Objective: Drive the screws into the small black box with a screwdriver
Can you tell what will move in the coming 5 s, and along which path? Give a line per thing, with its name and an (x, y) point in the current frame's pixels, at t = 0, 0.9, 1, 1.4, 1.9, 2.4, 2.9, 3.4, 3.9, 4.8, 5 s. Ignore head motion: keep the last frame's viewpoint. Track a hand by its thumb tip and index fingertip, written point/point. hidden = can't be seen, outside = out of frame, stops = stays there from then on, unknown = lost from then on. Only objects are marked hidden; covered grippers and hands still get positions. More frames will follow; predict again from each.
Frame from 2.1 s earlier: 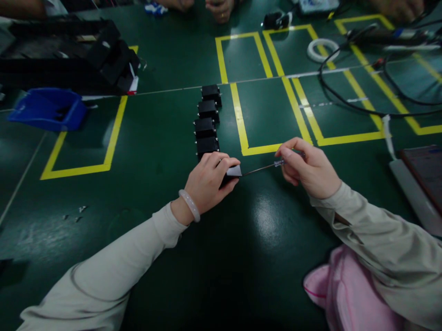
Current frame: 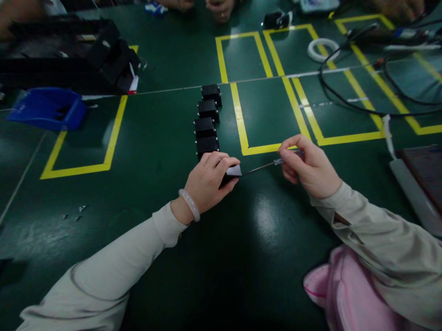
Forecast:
clear-handled screwdriver: (275, 163) (278, 161) (280, 160) (284, 158) (286, 158) (287, 160) (290, 158) stops
small black box with white label: (231, 173) (233, 173) (234, 172) (240, 172) (241, 172) (242, 171) stops
left hand: (234, 177)/(237, 162) (236, 177)/(239, 163) (237, 177)/(241, 163) (243, 177)/(246, 162) (244, 177)/(249, 163) stops
right hand: (275, 151)/(283, 153) (277, 146)/(289, 150) (281, 143)/(291, 151) (288, 140)/(292, 146) (289, 141)/(292, 147) (291, 143)/(295, 151) (295, 137)/(299, 149) (294, 136)/(298, 149) (294, 138)/(297, 149) stops

